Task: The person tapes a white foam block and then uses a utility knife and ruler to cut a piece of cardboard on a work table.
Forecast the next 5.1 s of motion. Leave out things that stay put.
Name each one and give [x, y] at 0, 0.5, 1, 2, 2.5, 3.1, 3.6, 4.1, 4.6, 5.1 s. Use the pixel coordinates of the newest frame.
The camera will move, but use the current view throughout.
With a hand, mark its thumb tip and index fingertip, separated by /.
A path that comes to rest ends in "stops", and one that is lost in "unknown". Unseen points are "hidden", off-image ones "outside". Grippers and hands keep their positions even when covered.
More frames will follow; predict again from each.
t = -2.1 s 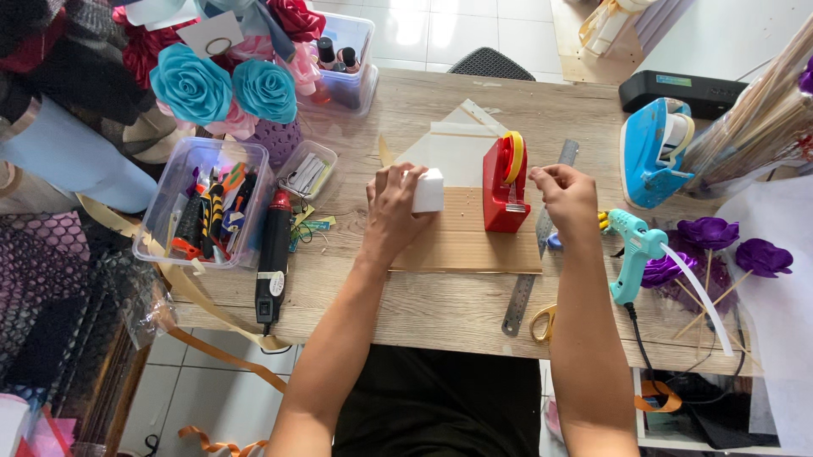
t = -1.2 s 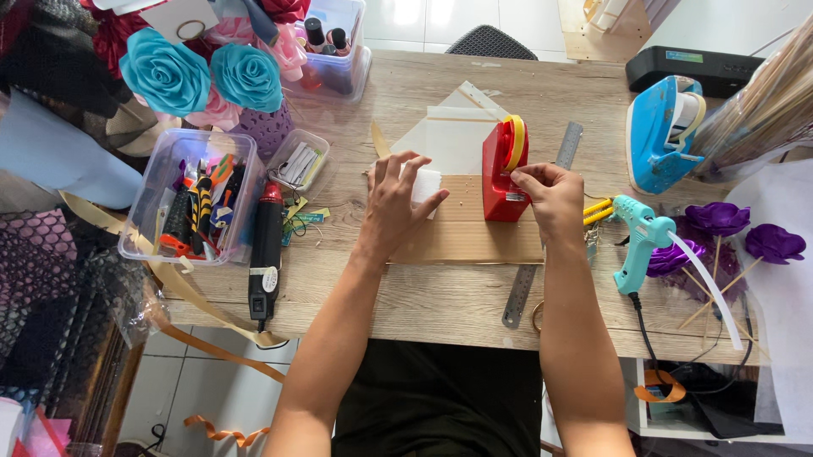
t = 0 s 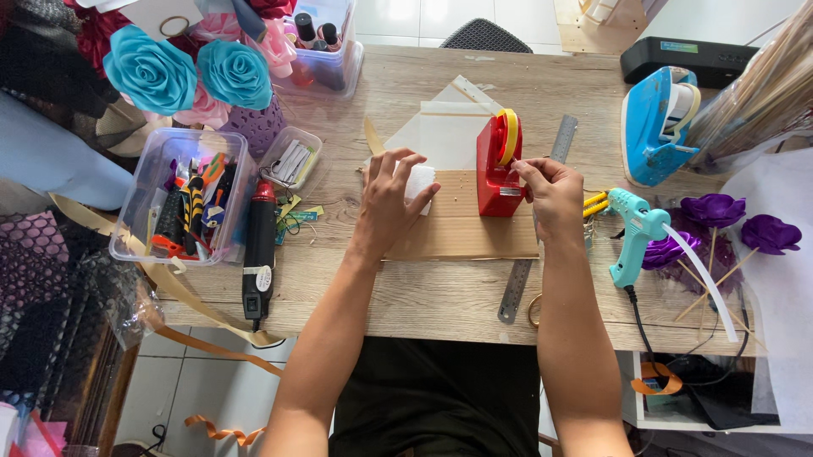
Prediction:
white foam block: [420, 185] [420, 185] [420, 186] [417, 189] [418, 188] [418, 189] [438, 171] stops
left hand: [436, 186]/[424, 160] [436, 186]/[424, 163] [436, 185]/[425, 163] [404, 164]/[410, 149] [407, 165]/[410, 150] [408, 165]/[411, 150] [484, 167]/[502, 141] [492, 153]/[513, 106] [506, 132]/[510, 100] [514, 137]/[505, 137]
right hand: [513, 163]/[516, 163] [521, 162]/[518, 163] [522, 164]/[513, 169] [513, 170]/[515, 172] [513, 173]/[516, 174] [514, 177]/[517, 175] [519, 174]/[520, 173] [548, 155]/[546, 155] [523, 152]/[562, 110] [514, 142]/[550, 114]

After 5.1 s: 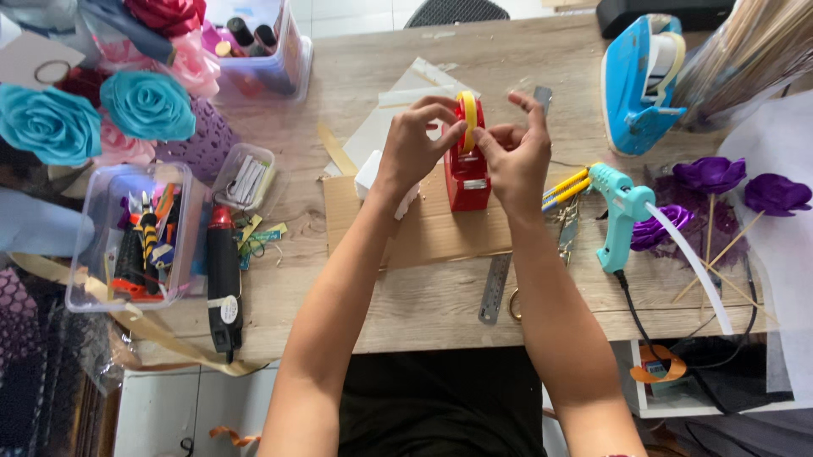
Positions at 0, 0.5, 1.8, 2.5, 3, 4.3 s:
left hand: [469, 124]/[461, 125] [471, 117]/[475, 87] [465, 123]/[469, 95] [471, 125]/[469, 92] [466, 126]/[469, 93] [462, 132]/[460, 130]
right hand: [471, 130]/[506, 93] [468, 139]/[506, 97] stops

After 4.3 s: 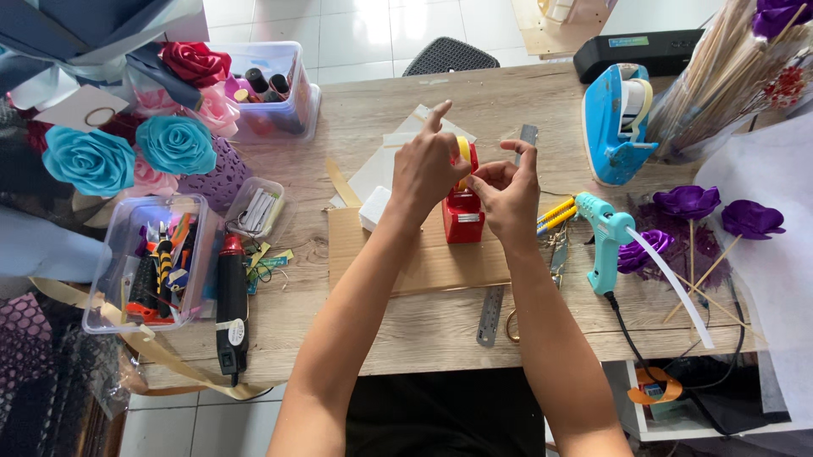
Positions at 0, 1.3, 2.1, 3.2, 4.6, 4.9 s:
left hand: [457, 166]/[455, 164] [458, 147]/[453, 150] [469, 206]/[462, 206] [474, 216]/[468, 215] [470, 226]/[474, 221] [473, 229]/[468, 228]
right hand: [464, 178]/[500, 142] [465, 178]/[502, 144] [472, 185]/[502, 146] [464, 153]/[501, 131] [470, 144]/[497, 130] [482, 140]/[497, 131]

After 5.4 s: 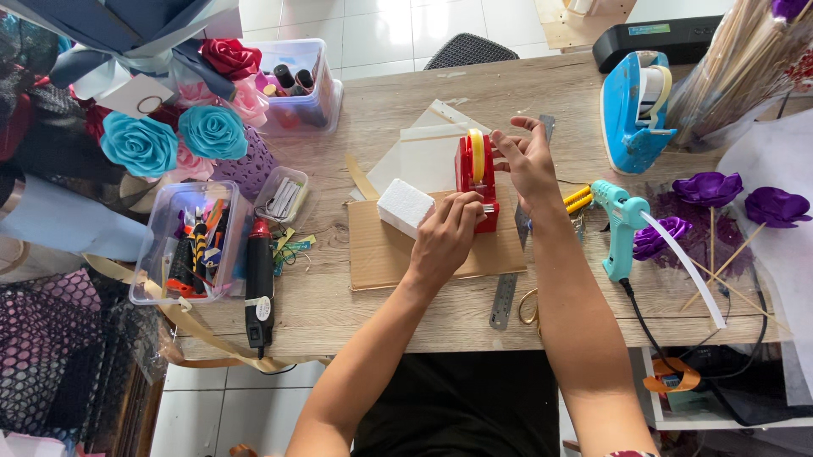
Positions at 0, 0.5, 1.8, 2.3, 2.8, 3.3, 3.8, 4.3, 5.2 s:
left hand: [486, 212]/[477, 212] [476, 183]/[475, 185] [481, 213]/[486, 211] [476, 212]/[479, 215] [469, 213]/[469, 214] [459, 218]/[455, 219] [467, 220]/[461, 233] [470, 226]/[476, 227] [481, 231]/[454, 191]
right hand: [495, 132]/[512, 120] [496, 134]/[511, 123] [477, 143]/[500, 127] [478, 146]/[484, 125] [488, 139]/[496, 122] [487, 139]/[494, 123] [488, 139]/[494, 124] [486, 140]/[495, 124] [506, 171]/[525, 149]

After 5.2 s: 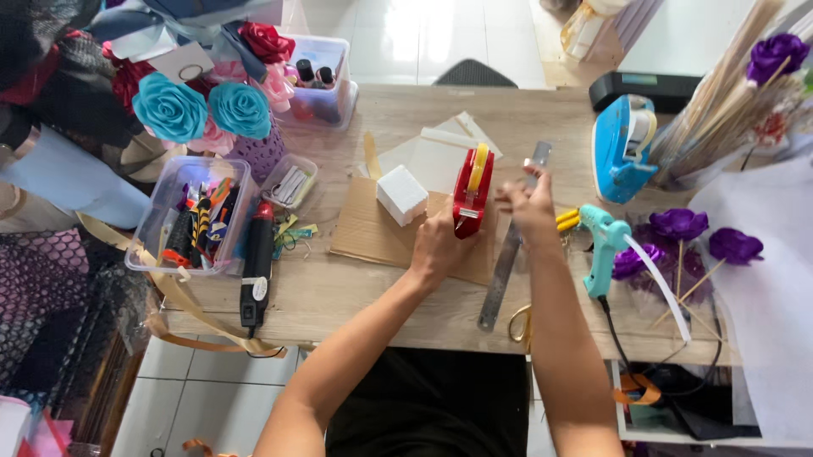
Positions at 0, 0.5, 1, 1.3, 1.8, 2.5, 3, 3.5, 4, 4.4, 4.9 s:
white foam block: [401, 194] [401, 194] [401, 194] [415, 173] [425, 186] [423, 195] [427, 197] [424, 186] [431, 189] [435, 195] [428, 185]
red tape dispenser with yellow tape: [473, 190] [512, 122] [503, 134] stops
left hand: [480, 237]/[459, 197] [524, 153]/[494, 132] [503, 218]/[488, 181] [438, 202]/[396, 139] [439, 206]/[412, 170] [437, 193]/[423, 158] [449, 211]/[436, 165] [446, 204]/[423, 157] [442, 206]/[427, 162] [442, 210]/[433, 167] [454, 210]/[426, 162]
right hand: [508, 185]/[527, 168] [523, 177]/[548, 152] [522, 177]/[538, 164] [525, 170]/[528, 171] [467, 203]/[471, 202] [456, 214]/[459, 216] [451, 217]/[455, 217] [454, 210]/[462, 208] [456, 212]/[467, 200] [452, 211]/[473, 201] [450, 203]/[458, 198]

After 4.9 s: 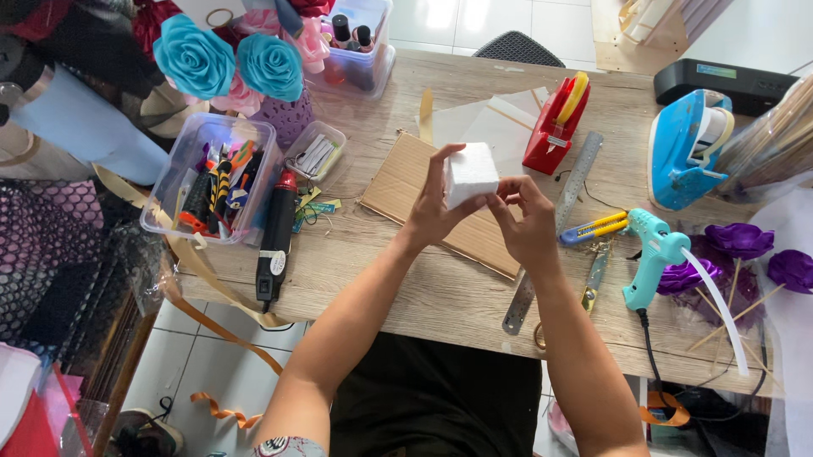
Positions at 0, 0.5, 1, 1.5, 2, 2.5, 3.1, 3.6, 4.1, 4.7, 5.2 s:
white foam block: [470, 175] [472, 171] [489, 174] [496, 175] [517, 173] [539, 157] [562, 149] [473, 204] [405, 229] [410, 231] [408, 236]
brown cardboard piece: [452, 221] [452, 221] [452, 221] [452, 221] [470, 221] [448, 187] [440, 190] [447, 264] [466, 255] stops
left hand: [489, 202]/[464, 146] [482, 209]/[442, 130] [485, 223]/[464, 136] [469, 201]/[443, 149] [425, 190]/[393, 152] [371, 136]/[365, 143] [356, 147]/[351, 156] [388, 281]/[360, 249] [390, 268]/[352, 217] [399, 262]/[374, 227] [397, 266]/[372, 232]
right hand: [486, 194]/[495, 189] [493, 193]/[503, 189] [491, 207]/[526, 162] [494, 204]/[529, 162] [524, 181]/[550, 165] [550, 167]/[572, 155] [578, 161]/[599, 149] [496, 196]/[499, 179] [412, 217]/[421, 205] [421, 217]/[419, 206] [413, 222]/[413, 213]

